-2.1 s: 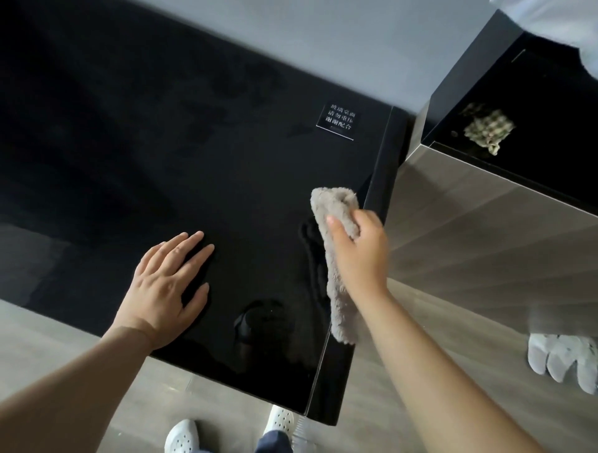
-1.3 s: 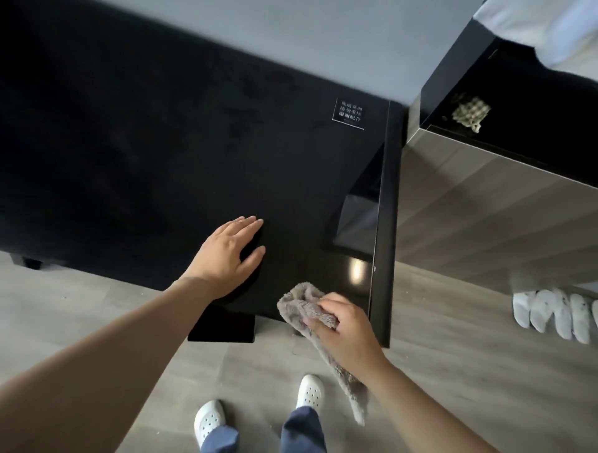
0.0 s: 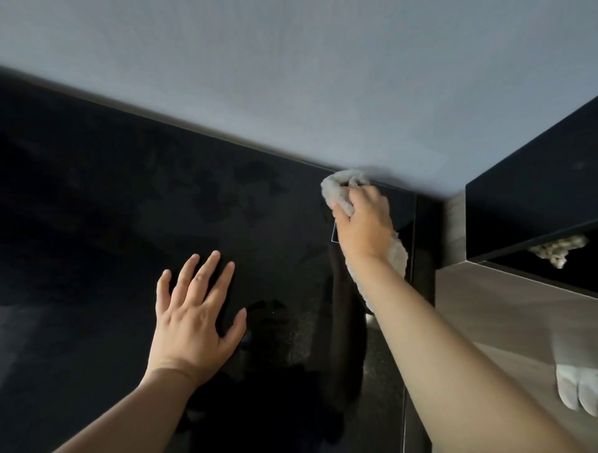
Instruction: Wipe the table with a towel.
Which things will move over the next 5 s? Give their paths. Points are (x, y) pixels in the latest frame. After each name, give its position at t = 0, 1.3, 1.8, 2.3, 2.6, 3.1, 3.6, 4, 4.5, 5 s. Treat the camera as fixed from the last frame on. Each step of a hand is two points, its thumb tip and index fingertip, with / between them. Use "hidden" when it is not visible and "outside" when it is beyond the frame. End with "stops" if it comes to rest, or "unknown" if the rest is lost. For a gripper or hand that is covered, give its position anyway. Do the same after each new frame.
gray towel: (360, 229) (384, 279) (358, 320) (311, 430) (351, 352) (304, 445) outside outside outside (332, 281)
left hand: (242, 311)/(229, 268) (243, 310)/(225, 266) (242, 310)/(225, 265) (221, 336)/(221, 295) (159, 448)/(161, 385) outside/(148, 390) outside/(127, 421) outside outside/(123, 386) (178, 321)/(167, 268)
right hand: (340, 205)/(345, 198) (355, 255)/(377, 237) (355, 279)/(354, 291) (291, 395)/(290, 374) (320, 327)/(332, 309) (281, 408)/(287, 381) outside outside outside (335, 234)/(337, 232)

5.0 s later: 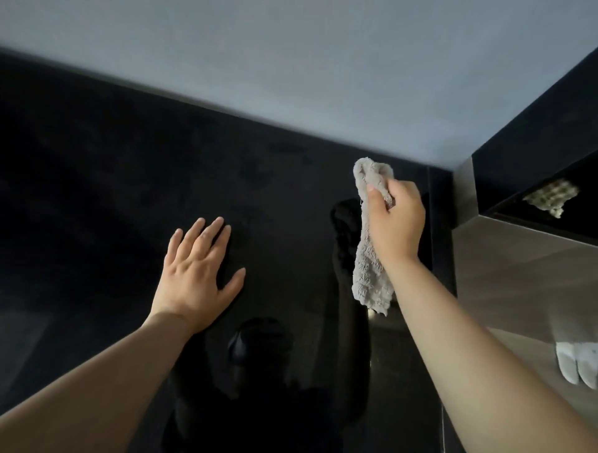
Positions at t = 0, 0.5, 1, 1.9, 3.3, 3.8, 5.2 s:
gray towel: (372, 234) (339, 190) (342, 182) (321, 228) (314, 313) (271, 389) outside
left hand: (242, 270)/(225, 229) (236, 268)/(226, 233) (236, 266)/(226, 233) (235, 265)/(225, 233) (209, 290)/(214, 261) (143, 349)/(151, 303) (146, 352)/(148, 302)
right hand: (374, 191)/(374, 192) (323, 162)/(323, 155) (326, 150)/(328, 147) (296, 188)/(296, 196) (305, 272)/(305, 279) (252, 351)/(250, 326) (306, 412)/(322, 399)

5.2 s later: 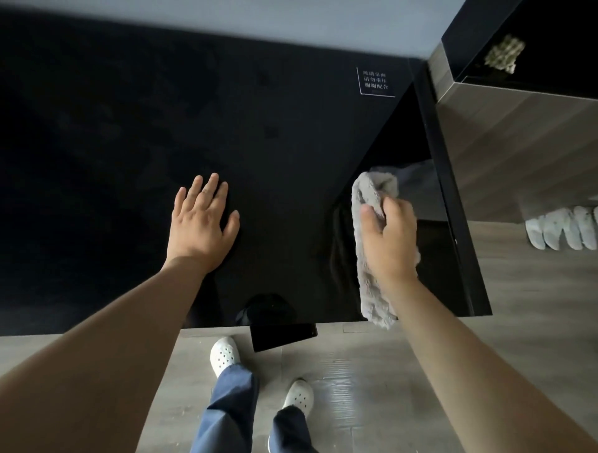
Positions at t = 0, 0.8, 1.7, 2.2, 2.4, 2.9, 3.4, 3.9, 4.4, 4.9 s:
gray towel: (377, 245) (318, 295) (289, 91) (301, 77) (281, 84) (280, 68) (288, 85) (270, 96) (258, 143) (275, 127)
left hand: (234, 210)/(220, 183) (234, 211)/(219, 185) (195, 105)/(187, 80) (190, 103)/(188, 87) (189, 103)/(187, 87) (188, 102)/(188, 85) (187, 100)/(188, 84) (185, 98)/(186, 83) stops
right hand: (361, 209)/(367, 208) (315, 255)/(305, 253) (296, 52)/(299, 53) (292, 40)/(297, 42) (265, 54)/(269, 52) (261, 32)/(267, 31) (279, 42)/(285, 43) (253, 51)/(258, 59) (234, 113)/(238, 114) (259, 100)/(264, 97)

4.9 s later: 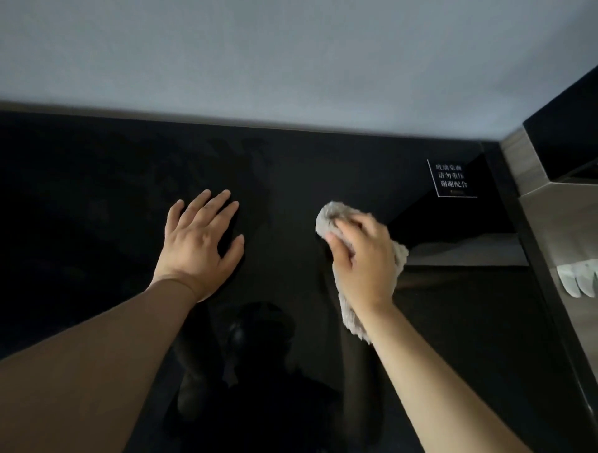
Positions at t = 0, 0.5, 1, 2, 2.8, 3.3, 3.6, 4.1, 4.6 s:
gray towel: (354, 264) (362, 261) (389, 305) outside outside outside outside outside (366, 425)
left hand: (240, 234)/(233, 202) (242, 238)/(231, 208) (245, 358)/(241, 310) (251, 365)/(242, 310) (250, 354)/(242, 308) (262, 364)/(244, 308) outside/(253, 390) outside/(206, 405) (205, 370)/(189, 319)
right hand: (332, 230)/(335, 220) (341, 228)/(347, 219) (378, 256)/(378, 245) outside/(334, 434) (413, 430)/(407, 398) outside outside outside/(336, 423) (372, 375)/(363, 375)

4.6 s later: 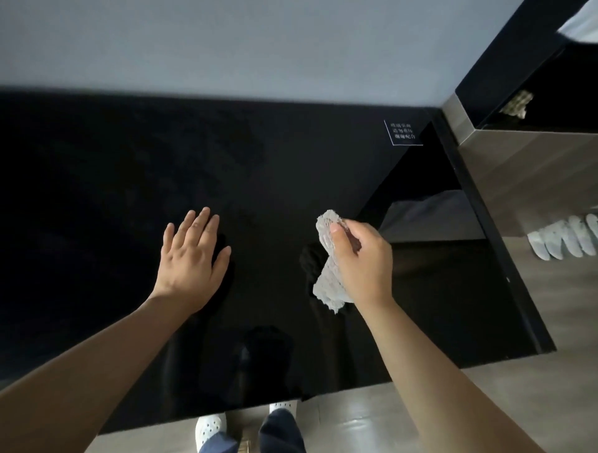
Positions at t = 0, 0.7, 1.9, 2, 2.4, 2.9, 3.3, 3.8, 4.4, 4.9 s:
gray towel: (335, 262) (311, 147) (289, 181) (303, 162) (285, 185) (292, 188) (314, 201) (311, 219) (324, 245) (320, 268)
left hand: (225, 248)/(211, 217) (222, 180)/(208, 159) (221, 182)/(209, 162) (221, 181)/(208, 161) (219, 179)/(207, 160) (220, 180)/(206, 159) (219, 182)/(205, 158) (218, 182)/(205, 158) (203, 264)/(196, 239) (200, 287)/(189, 257)
right hand: (335, 226)/(331, 233) (305, 109)/(305, 115) (269, 155)/(267, 148) (293, 131)/(291, 127) (262, 174)/(259, 166) (270, 184)/(268, 175) (301, 168)/(301, 170) (309, 181)/(310, 176) (314, 214)/(317, 203) (312, 235)/(312, 226)

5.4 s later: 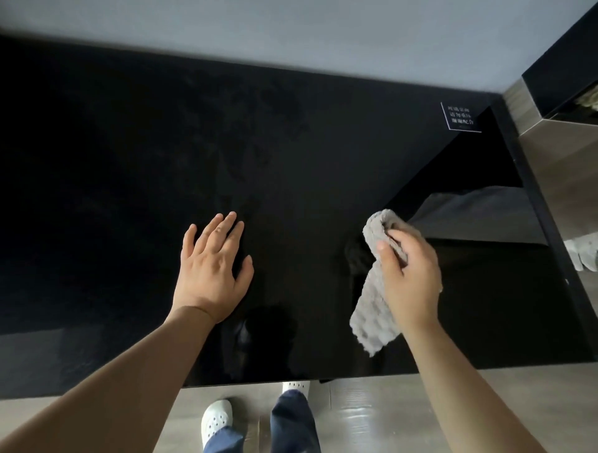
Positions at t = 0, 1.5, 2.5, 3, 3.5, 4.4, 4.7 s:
gray towel: (384, 283) (331, 185) (314, 105) (303, 117) (283, 147) (300, 152) (280, 206)
left hand: (247, 255)/(236, 224) (219, 171)/(203, 144) (219, 172)/(209, 147) (219, 172)/(209, 149) (219, 172)/(208, 147) stops
right hand: (381, 245)/(384, 234) (338, 147)/(342, 139) (302, 65)/(304, 69) (298, 73)/(299, 75) (275, 105)/(275, 97) (278, 131)/(289, 114) (273, 176)/(273, 157)

